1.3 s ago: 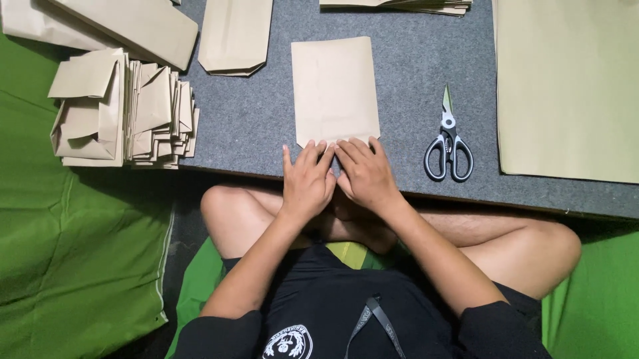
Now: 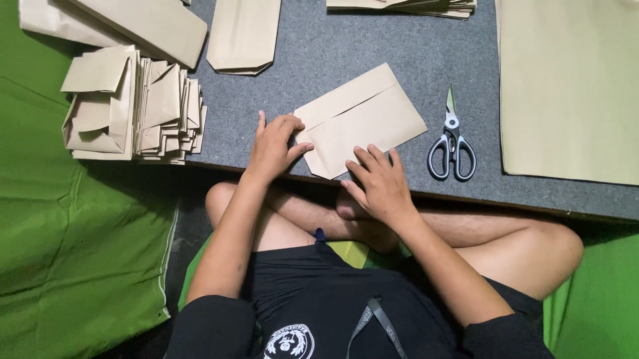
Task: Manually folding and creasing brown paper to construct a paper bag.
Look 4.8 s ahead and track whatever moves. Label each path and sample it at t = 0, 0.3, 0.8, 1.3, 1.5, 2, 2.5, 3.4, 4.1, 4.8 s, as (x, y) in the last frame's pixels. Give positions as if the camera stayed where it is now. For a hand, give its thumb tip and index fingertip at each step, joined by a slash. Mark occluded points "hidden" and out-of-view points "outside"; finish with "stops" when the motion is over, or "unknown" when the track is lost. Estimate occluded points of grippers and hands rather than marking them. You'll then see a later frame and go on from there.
left hand: (311, 148)/(302, 130) (312, 148)/(300, 121) (313, 150)/(299, 120) (313, 151)/(298, 120) (311, 151)/(300, 129) (313, 169)/(305, 139) (318, 174)/(315, 136) (309, 166)/(304, 157) (307, 156)/(308, 153) (301, 155)/(296, 154)
right hand: (343, 183)/(348, 164) (310, 182)/(313, 155) (313, 193)/(322, 170) (317, 196)/(321, 172) (317, 191)/(320, 170) (333, 168)/(335, 135) (360, 155)/(371, 130) (371, 150)/(370, 146) (379, 149)/(374, 147) (378, 144)/(384, 150)

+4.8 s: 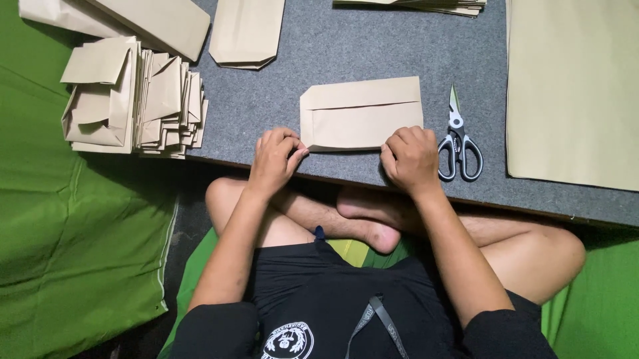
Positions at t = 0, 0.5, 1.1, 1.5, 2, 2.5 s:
flat brown paper bag with angled corners: (362, 115) (365, 115) (362, 115) (353, 100) (361, 106) (362, 106)
left hand: (306, 151)/(301, 151) (304, 153)/(298, 151) (315, 151)/(317, 131) (325, 150)/(324, 140) (356, 158)/(356, 154) (353, 166)/(355, 161)
right hand: (384, 142)/(390, 149) (383, 137)/(394, 142) (384, 134)/(391, 140) (382, 135)/(384, 120) (371, 137)/(378, 115) (368, 137)/(376, 113)

